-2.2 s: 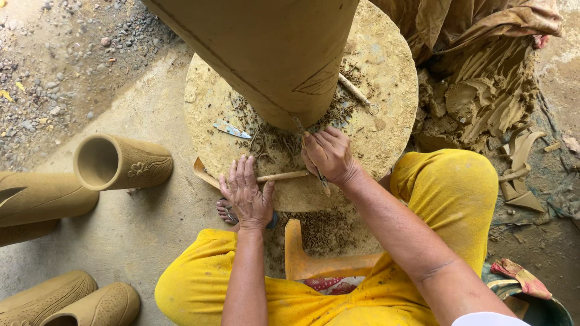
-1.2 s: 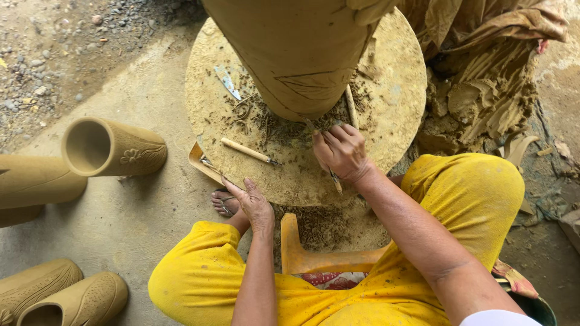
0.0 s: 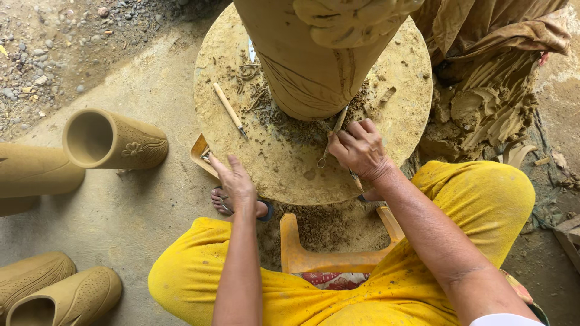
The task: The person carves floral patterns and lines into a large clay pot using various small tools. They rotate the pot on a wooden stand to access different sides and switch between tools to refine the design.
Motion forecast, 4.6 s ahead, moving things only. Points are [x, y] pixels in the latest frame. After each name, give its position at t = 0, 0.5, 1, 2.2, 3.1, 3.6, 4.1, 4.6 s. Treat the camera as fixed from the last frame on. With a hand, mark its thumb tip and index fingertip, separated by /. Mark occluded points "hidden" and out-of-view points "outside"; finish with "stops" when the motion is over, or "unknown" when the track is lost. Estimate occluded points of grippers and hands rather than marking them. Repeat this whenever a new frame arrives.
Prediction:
large clay pot with flower relief: [317, 50] [318, 49] [316, 50] [290, 28] [284, 27] stops
long carving tool with blue tape: [345, 159] [349, 157] [358, 153] [388, 125] [381, 122] [379, 127] stops
left hand: [230, 154]/[206, 154] [229, 144]/[198, 138] [223, 135]/[193, 127] [244, 172]/[217, 172] [215, 150]/[197, 149] [221, 158]/[204, 156] [229, 167]/[214, 171] [214, 162]/[207, 165]
right hand: [333, 135]/[335, 141] [337, 136]/[337, 138] [345, 134]/[348, 136] [375, 96]/[370, 99] [364, 97]/[362, 97] [360, 99]/[358, 99] stops

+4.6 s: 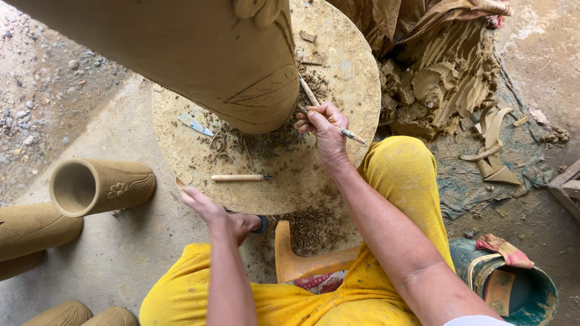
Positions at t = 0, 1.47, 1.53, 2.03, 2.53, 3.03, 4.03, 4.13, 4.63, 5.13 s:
large clay pot with flower relief: [216, 50] [222, 61] [221, 59] [218, 59] [230, 56] [217, 51] stops
round wooden turntable: [266, 109] [264, 110] [264, 108] [262, 109] [265, 109] [258, 113] [254, 122] stops
long carving tool with blue tape: [333, 126] [319, 131] [319, 130] [313, 133] [296, 144] [291, 149] [191, 252] hidden hidden [295, 246]
left hand: [191, 189]/[187, 192] [199, 180]/[184, 184] [202, 182]/[188, 187] [215, 188]/[202, 193] [243, 200]/[253, 193] [204, 180]/[190, 186] [218, 184]/[204, 190] [217, 183]/[202, 189] [230, 182]/[210, 188] [264, 186]/[225, 187]
right hand: [309, 106]/[306, 106] [309, 111]/[306, 110] [309, 110]/[306, 109] [309, 111]/[309, 113] [308, 108]/[310, 112] [308, 100]/[312, 104] [308, 81]/[309, 89] [319, 82]/[317, 87] [281, 189]/[273, 161] [330, 162]/[322, 156]

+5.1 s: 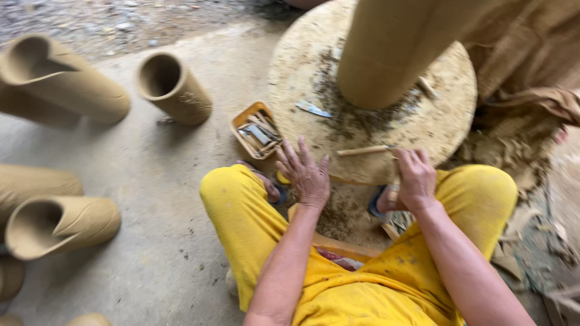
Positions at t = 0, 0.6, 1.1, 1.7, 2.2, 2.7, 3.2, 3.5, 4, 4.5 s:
large clay pot with flower relief: [399, 43] [399, 43] [399, 43] [399, 43] outside outside outside outside outside outside
round wooden turntable: [372, 91] [372, 91] [372, 91] [367, 92] [384, 95] [404, 91] [395, 89] [390, 89] [370, 96] [369, 96]
long carving tool with blue tape: [395, 177] [400, 154] [399, 134] stops
left hand: [327, 154]/[298, 136] [324, 159]/[329, 144] [272, 136]/[274, 143] [302, 151]/[282, 127] [317, 101]/[278, 69] [399, 61]/[342, 29] [372, 39]/[337, 14] [406, 105]/[365, 67] [308, 137]/[273, 136] [317, 144]/[282, 144]
right hand: [396, 162]/[394, 153] [393, 149]/[395, 143] [395, 146]/[396, 138] [483, 71]/[509, 41] [421, 111]/[416, 103] [436, 116]/[427, 112] [423, 113]/[415, 109] [420, 111]/[416, 97] [498, 23]/[485, 2] [465, 41]/[457, 23]

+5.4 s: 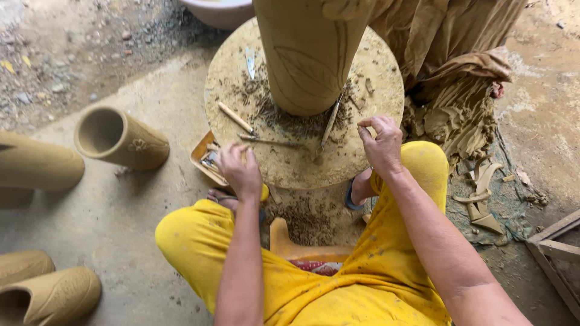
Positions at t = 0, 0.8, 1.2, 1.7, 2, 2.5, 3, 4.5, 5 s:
long carving tool with blue tape: [272, 142] [284, 142] [318, 172] [406, 151] [447, 155] [487, 33] [488, 18] [415, 92] [528, 51]
left hand: [249, 149]/[247, 147] [271, 140]/[273, 136] [318, 164]/[319, 159] [322, 181]/[326, 169] [317, 167]/[303, 147] [304, 193]/[288, 166] [303, 193]/[288, 167] [341, 149]/[333, 136] [322, 152]/[317, 146]
right hand: [358, 125]/[359, 122] [345, 123]/[344, 120] [326, 194]/[322, 189] [390, 168]/[392, 151] [399, 164]/[403, 151] [426, 29]/[434, 6] [422, 7]/outside [379, 127]/[367, 130] [432, 59]/[431, 48]

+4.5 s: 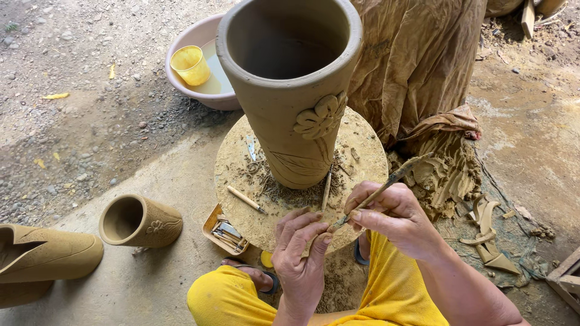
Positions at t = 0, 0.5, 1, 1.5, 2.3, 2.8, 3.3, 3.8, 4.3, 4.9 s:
long carving tool with blue tape: [379, 192] [438, 181] [407, 159] [402, 154] [377, 209] [405, 193] [376, 188] [371, 182] [402, 201] [377, 203]
left hand: [333, 233]/[325, 223] [318, 233]/[313, 229] [318, 237]/[314, 227] [319, 239]/[314, 229] [322, 243]/[308, 222] [316, 237]/[316, 229] [321, 241]/[314, 234] [320, 243]/[314, 236] [315, 241]/[307, 231] [314, 244]/[313, 244]
right hand: [360, 214]/[351, 216] [384, 172]/[381, 164] [369, 145]/[374, 133] [364, 140]/[370, 129] [352, 224]/[346, 226] [357, 181]/[355, 172] [341, 158]/[341, 148] [336, 154]/[338, 144] [361, 179]/[355, 174] [346, 181]/[342, 175]

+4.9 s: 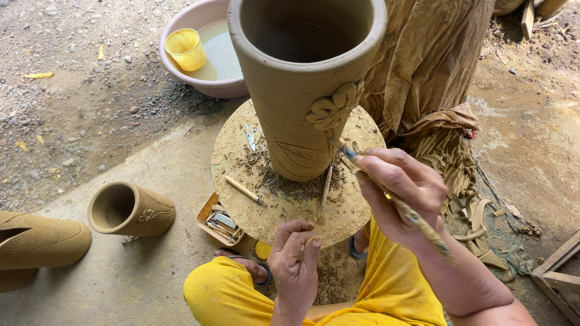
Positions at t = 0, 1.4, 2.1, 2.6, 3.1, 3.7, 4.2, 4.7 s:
long carving tool with blue tape: [391, 197] [399, 243] [439, 163] [401, 165] [397, 159] [410, 225] [434, 217] [408, 224]
left hand: [319, 237]/[317, 237] [326, 244]/[316, 223] [322, 233]/[320, 226] [330, 234]/[326, 226] [327, 235]/[323, 227] [336, 241]/[330, 232] [332, 238]/[335, 231] [304, 242]/[303, 234]
right hand: [359, 174]/[357, 168] [360, 239]/[353, 231] [407, 159]/[409, 145] [366, 155]/[371, 139] [367, 151]/[369, 137] [382, 236]/[375, 227] [407, 230]/[400, 225] [389, 232]/[382, 224]

